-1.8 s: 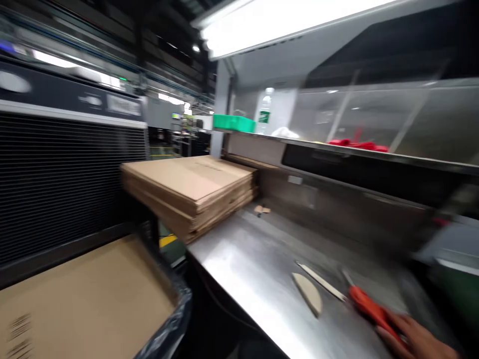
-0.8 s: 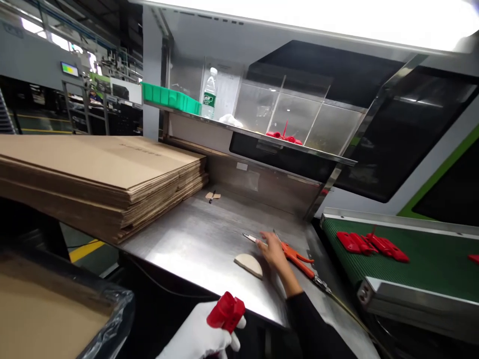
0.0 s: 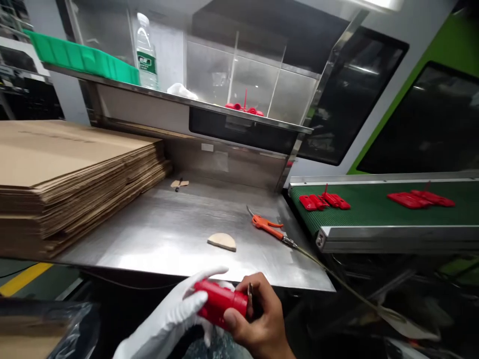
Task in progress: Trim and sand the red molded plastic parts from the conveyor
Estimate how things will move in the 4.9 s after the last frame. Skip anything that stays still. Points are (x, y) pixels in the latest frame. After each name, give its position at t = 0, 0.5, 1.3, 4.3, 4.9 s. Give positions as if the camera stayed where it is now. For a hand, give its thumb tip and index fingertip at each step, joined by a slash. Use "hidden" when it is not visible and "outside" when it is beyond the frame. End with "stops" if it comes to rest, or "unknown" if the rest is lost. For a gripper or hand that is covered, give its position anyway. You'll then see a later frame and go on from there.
cream utility knife: (250, 297) (219, 326) (202, 336) hidden (312, 189)
red molded plastic part: (220, 303) (174, 333) (189, 328) hidden hidden
red molded plastic part: (312, 202) (312, 202) (312, 202) (312, 202) (302, 201)
red molded plastic part: (336, 201) (336, 201) (336, 201) (336, 201) (322, 211)
left hand: (211, 291)/(222, 273) (189, 292)/(187, 290) (207, 284)/(204, 277) unknown
right hand: (219, 321)/(234, 302) (212, 358)/(209, 310) outside/(204, 315) unknown

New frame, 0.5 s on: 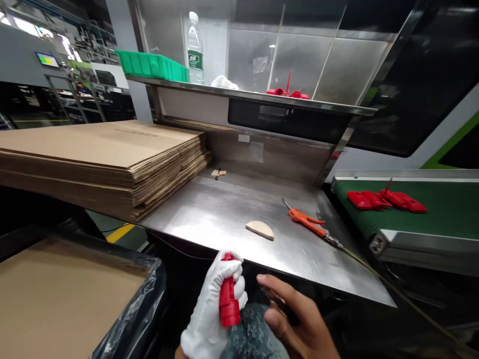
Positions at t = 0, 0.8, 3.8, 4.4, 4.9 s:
cream utility knife: (271, 297) (259, 300) hidden (371, 182) (378, 238)
red molded plastic part: (228, 292) (246, 290) hidden hidden hidden
red molded plastic part: (366, 200) (366, 200) (366, 200) (354, 195) (314, 239)
red molded plastic part: (406, 202) (406, 202) (406, 202) (388, 208) (362, 217)
left hand: (239, 262)/(236, 261) (259, 258)/(254, 252) unknown
right hand: (264, 322)/(259, 281) (245, 344)/(256, 284) unknown

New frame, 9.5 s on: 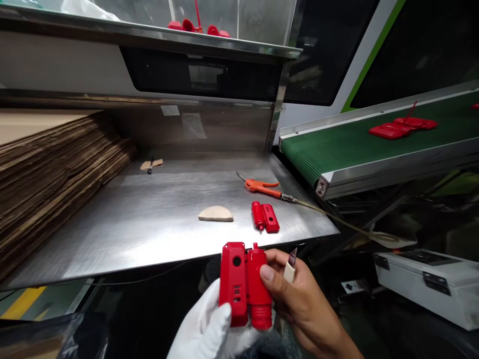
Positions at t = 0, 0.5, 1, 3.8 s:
cream utility knife: (289, 271) (283, 293) (276, 308) (266, 274)
red molded plastic part: (246, 285) (252, 273) (253, 268) (226, 284)
right hand: (261, 270)/(254, 266) (272, 255)/(269, 270) (274, 259)/(274, 272) (243, 275)/(235, 261)

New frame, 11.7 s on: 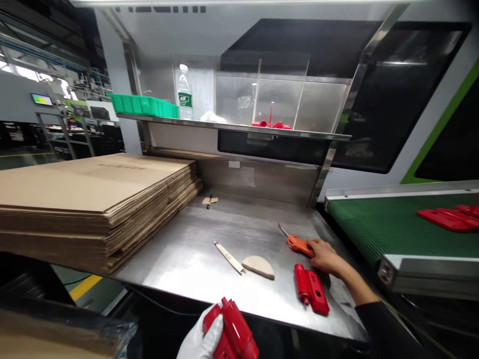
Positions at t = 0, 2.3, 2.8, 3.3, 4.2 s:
beige half-round sanding pad: (258, 266) hidden hidden (288, 301) (254, 263)
orange air blow gun: (302, 246) (307, 265) (307, 265) (307, 265) (307, 252)
red molded plastic part: (231, 331) hidden outside outside (220, 341)

